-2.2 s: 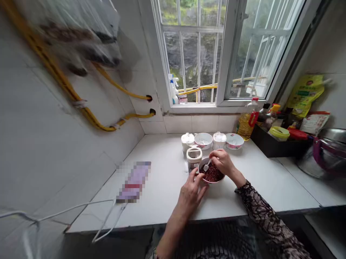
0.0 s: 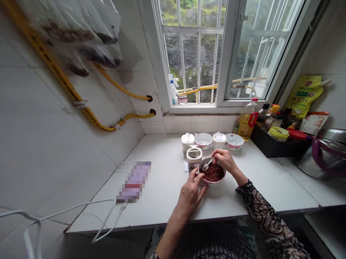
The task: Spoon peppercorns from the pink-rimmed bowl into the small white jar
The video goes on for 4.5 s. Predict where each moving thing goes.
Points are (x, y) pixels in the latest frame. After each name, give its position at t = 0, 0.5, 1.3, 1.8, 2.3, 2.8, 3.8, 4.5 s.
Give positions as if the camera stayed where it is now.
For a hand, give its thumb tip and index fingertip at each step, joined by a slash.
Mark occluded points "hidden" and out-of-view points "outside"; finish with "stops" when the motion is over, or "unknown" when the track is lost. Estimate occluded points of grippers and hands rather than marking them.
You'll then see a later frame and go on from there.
small white plastic spoon: (208, 165) (208, 164) (206, 151) (208, 158) (207, 166) (208, 164) (209, 166) (208, 162)
right hand: (215, 156)/(212, 157) (215, 156)/(212, 157) (216, 147)/(212, 148) (216, 152)/(211, 155) (214, 156)/(211, 158) (216, 155)/(212, 156) (216, 157)/(212, 158) (217, 154)/(213, 155)

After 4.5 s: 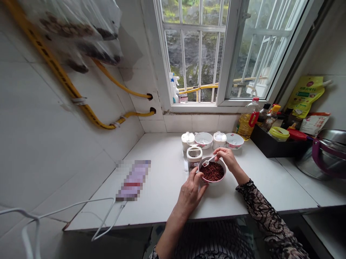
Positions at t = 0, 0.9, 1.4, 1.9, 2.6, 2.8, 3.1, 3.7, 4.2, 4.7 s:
small white plastic spoon: (208, 161) (206, 168) (207, 164) (207, 165) (201, 150) (210, 158) (207, 165) (209, 164) (208, 164) (200, 152)
right hand: (217, 153)/(213, 154) (211, 160)/(207, 164) (215, 156)/(211, 157) (215, 157)/(211, 158) (209, 151)/(204, 153) (218, 152)/(213, 154) (211, 159)/(208, 163) (216, 156)/(212, 158) (216, 155)/(212, 156) (208, 153)/(202, 155)

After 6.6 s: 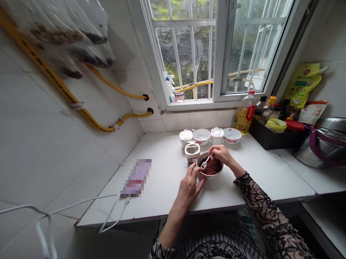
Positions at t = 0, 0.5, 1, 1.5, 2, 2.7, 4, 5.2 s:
small white plastic spoon: (206, 163) (201, 145) (206, 155) (206, 160) (207, 159) (199, 145) (206, 158) (205, 161)
right hand: (212, 153)/(209, 155) (210, 142)/(207, 143) (212, 149)/(208, 152) (213, 151)/(209, 153) (213, 151)/(210, 153) (207, 144)/(203, 145) (214, 149)/(210, 151) (211, 153)/(207, 156)

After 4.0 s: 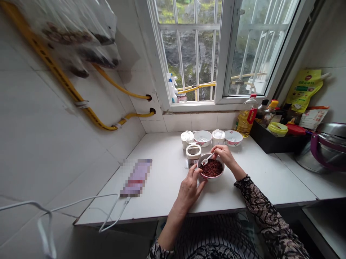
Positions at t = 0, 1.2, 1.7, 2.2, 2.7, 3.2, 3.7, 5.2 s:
small white plastic spoon: (207, 160) (206, 163) (207, 162) (203, 147) (206, 156) (206, 162) stops
right hand: (215, 151)/(211, 153) (212, 155)/(208, 158) (213, 154)/(210, 157) (213, 145)/(209, 146) (213, 151)/(209, 153) (213, 154)/(210, 155) (215, 151)/(212, 152) (214, 153)/(210, 155)

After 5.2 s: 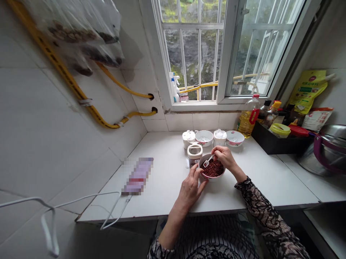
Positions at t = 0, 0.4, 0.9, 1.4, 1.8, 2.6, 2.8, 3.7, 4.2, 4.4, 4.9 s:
small white plastic spoon: (208, 161) (209, 161) (205, 148) (208, 155) (206, 166) (208, 158) (204, 146) (206, 163) (208, 160) (208, 158) (198, 150)
right hand: (215, 153)/(211, 155) (216, 153)/(212, 155) (215, 145)/(212, 146) (215, 150)/(211, 153) (212, 158)/(208, 161) (216, 150)/(213, 151) (214, 144)/(210, 145) (212, 156)/(208, 159) (216, 152)/(212, 153) (216, 150)/(213, 152) (206, 151)/(201, 153)

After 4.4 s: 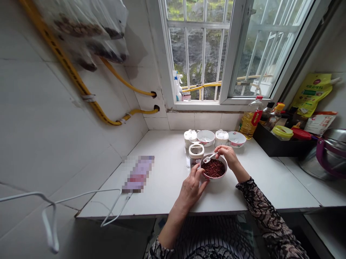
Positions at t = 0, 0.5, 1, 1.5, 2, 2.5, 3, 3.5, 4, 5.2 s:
small white plastic spoon: (209, 158) (200, 150) (207, 164) (209, 161) (210, 160) (204, 147) (210, 161) (210, 162) (210, 162) (206, 147)
right hand: (218, 151)/(215, 152) (208, 151)/(203, 154) (212, 157)/(209, 161) (217, 154)/(212, 155) (217, 153)/(214, 154) (212, 147)/(208, 147) (215, 154)/(212, 158) (217, 154)/(213, 156) (217, 154)/(213, 156) (215, 146)/(211, 146)

